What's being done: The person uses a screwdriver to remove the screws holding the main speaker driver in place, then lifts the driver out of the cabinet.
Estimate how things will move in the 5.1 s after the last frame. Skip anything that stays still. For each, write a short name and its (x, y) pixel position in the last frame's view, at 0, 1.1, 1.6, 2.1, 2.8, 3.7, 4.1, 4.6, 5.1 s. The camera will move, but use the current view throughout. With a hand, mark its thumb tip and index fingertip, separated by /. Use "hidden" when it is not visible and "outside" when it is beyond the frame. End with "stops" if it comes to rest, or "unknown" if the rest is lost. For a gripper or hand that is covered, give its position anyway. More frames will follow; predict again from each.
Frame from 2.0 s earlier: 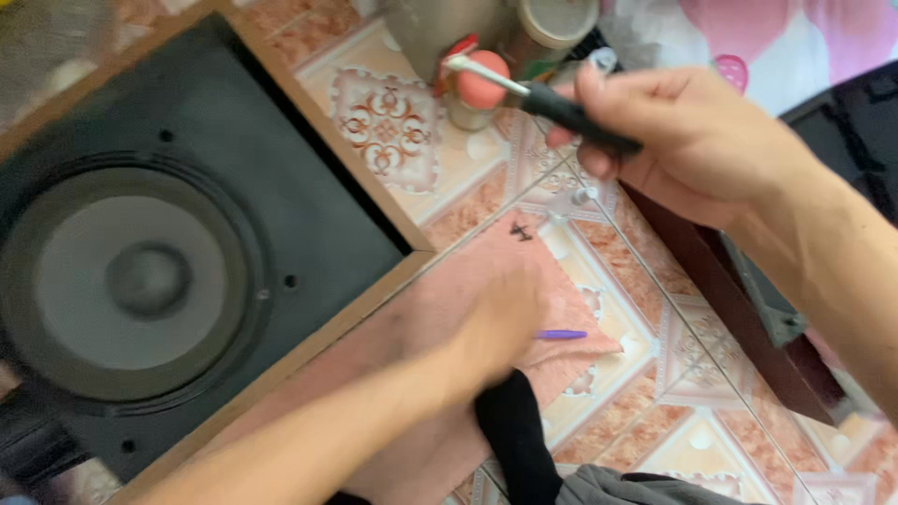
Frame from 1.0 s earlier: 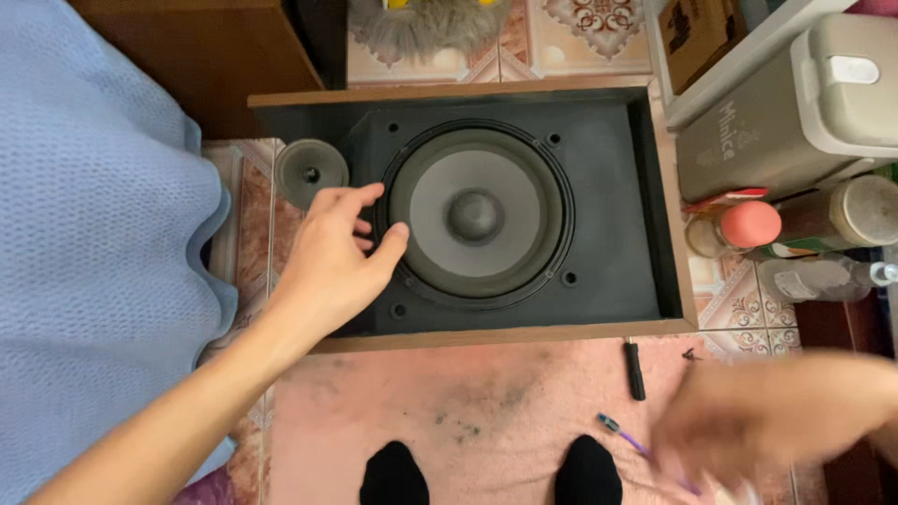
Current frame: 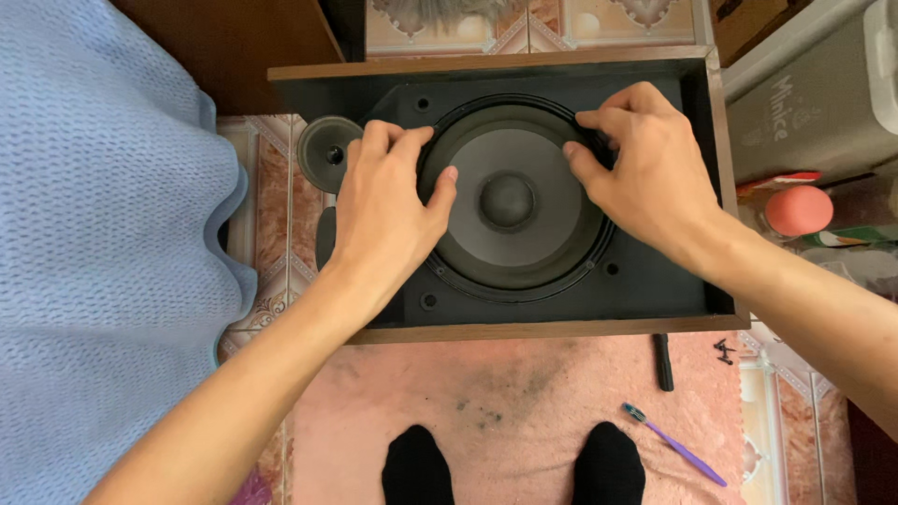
large round speaker driver: (507, 201) (507, 201) (507, 201) (507, 201) (507, 201) (507, 201) (509, 193) (524, 188) (511, 183)
left hand: (450, 175)/(428, 138) (437, 183)/(431, 145) (554, 308)/(548, 241) (558, 299)/(546, 259) (552, 279)/(531, 285) (540, 320)/(532, 270) (556, 289)/(504, 297) (578, 292)/(544, 277) (418, 208)/(411, 197)
right hand: (572, 155)/(580, 125) (781, 136)/(767, 130) (677, 251)/(674, 237) (615, 235)/(602, 241) (608, 259)/(658, 263) (601, 280)/(582, 251) (563, 297)/(551, 255) (582, 279)/(574, 245) (594, 288)/(609, 216)

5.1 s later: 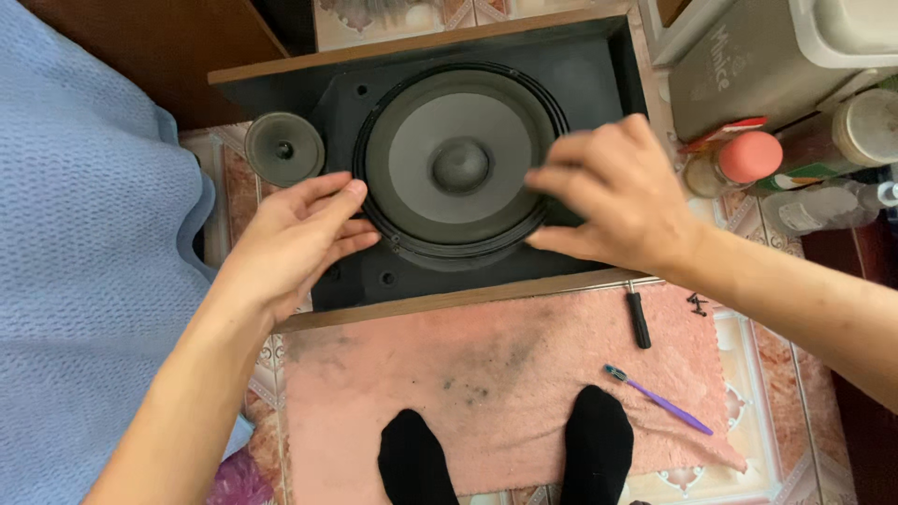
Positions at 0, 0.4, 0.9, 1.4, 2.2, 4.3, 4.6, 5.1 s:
large round speaker driver: (459, 163) (459, 164) (477, 163) (483, 138) (496, 123) (516, 88) (558, 83) (560, 120)
left hand: (356, 191)/(357, 185) (371, 199)/(364, 183) (380, 205)/(392, 199) (355, 140)/(367, 174) (357, 106)/(384, 165) (407, 18)/(452, 109) outside/(459, 71) (463, 15)/(501, 84)
right hand: (527, 247)/(534, 177) (532, 255)/(563, 99) (571, 136)/(572, 87) (584, 94)/(581, 71) (606, 83)/(606, 52) unknown

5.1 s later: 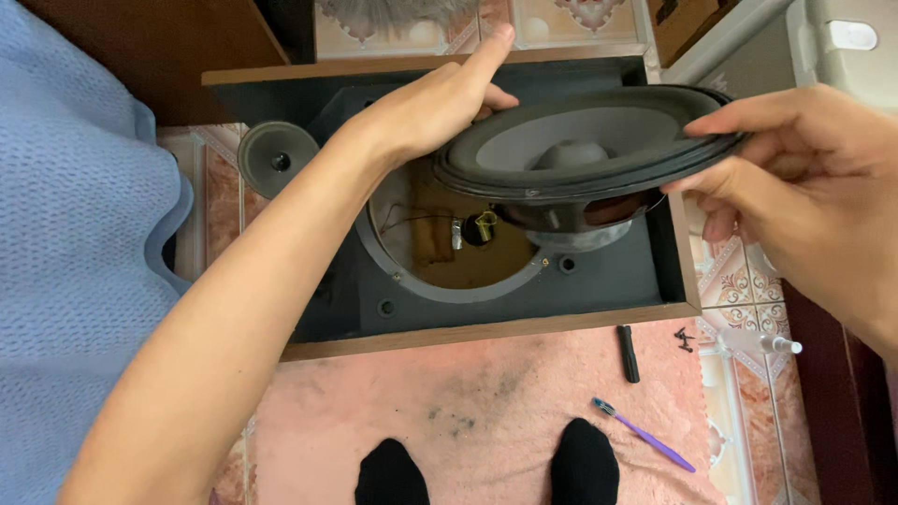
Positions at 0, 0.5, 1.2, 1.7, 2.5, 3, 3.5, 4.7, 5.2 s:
large round speaker driver: (582, 154) (621, 144) (647, 139) (653, 138) (647, 158) (632, 159) (625, 141) hidden (601, 127)
yellow and green speaker wires: (487, 220) (487, 220) (506, 170) (496, 190) (496, 190) (496, 190) (496, 190) (492, 219) hidden
left hand: (508, 43)/(523, 112) (391, 126)/(413, 129) (502, 195)/(504, 150) (503, 152)/(502, 162) (442, 162)/(454, 189) (463, 190)/(474, 209) (443, 219)/(467, 241) (479, 216)/(453, 199) (499, 220)/(469, 195)
right hand: (685, 170)/(703, 137) (738, 152)/(745, 118) (783, 150)/(773, 120) (763, 159)/(776, 125) (769, 153)/(767, 107) (825, 79)/(775, 80) (685, 52)/outside unknown

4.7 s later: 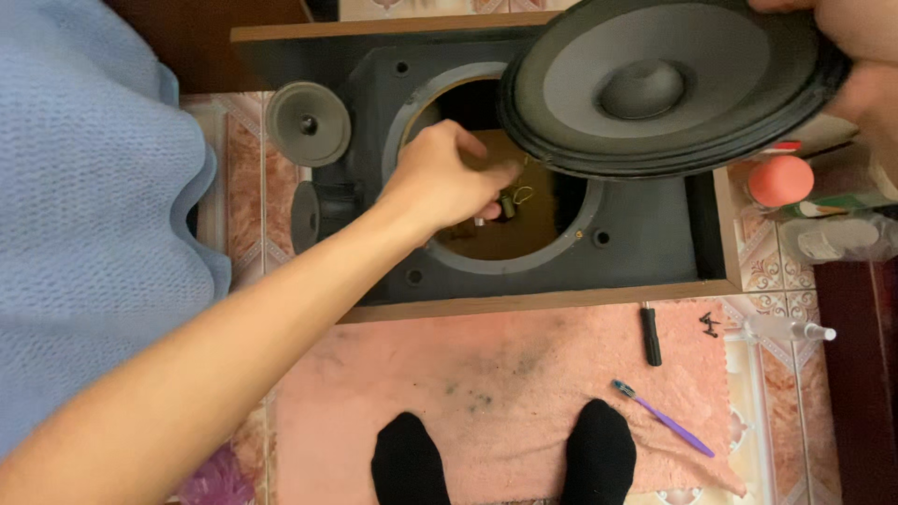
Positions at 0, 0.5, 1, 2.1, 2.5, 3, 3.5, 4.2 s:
large round speaker driver: hidden (641, 93) (637, 104) (643, 106) (619, 118) (638, 117) (636, 118) (650, 114)
left hand: (508, 186)/(480, 170) (525, 194)/(494, 168) (510, 215)/(490, 170) (509, 192)/(494, 205) (518, 206)/(520, 190) (491, 216)/(498, 186) (475, 209)/(475, 215) (498, 217)/(489, 196)

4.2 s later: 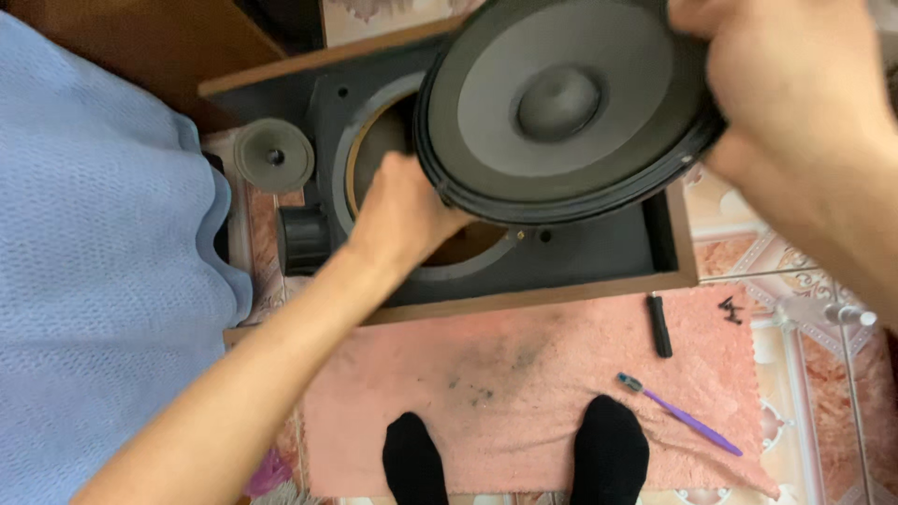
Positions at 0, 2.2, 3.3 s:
large round speaker driver: (565, 101) (641, 14) outside
yellow and green speaker wires: hidden (496, 165) (485, 135)
left hand: (461, 215)/(447, 197) (481, 192)/(502, 179) (503, 162)/(497, 186)
right hand: (674, 26)/(705, 9) outside outside

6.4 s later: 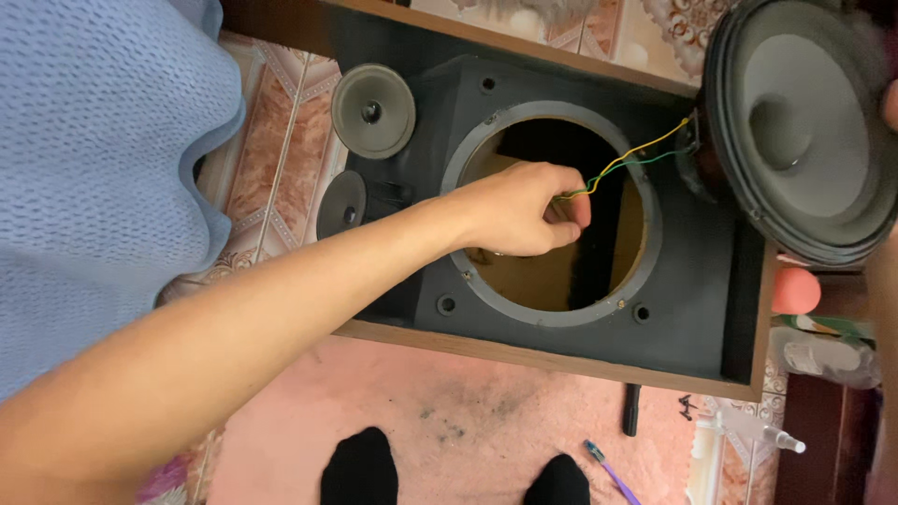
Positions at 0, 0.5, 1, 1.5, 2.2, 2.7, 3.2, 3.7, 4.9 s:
large round speaker driver: hidden (761, 138) (781, 143) (769, 155) stops
left hand: (578, 237)/(581, 235) (575, 223)/(590, 193) (505, 213)/(439, 236) (478, 249)/(484, 253) (445, 282)/(486, 237) (434, 272)/(477, 230) (440, 273)/(471, 233) (427, 269)/(462, 223) (417, 232)/(433, 205)

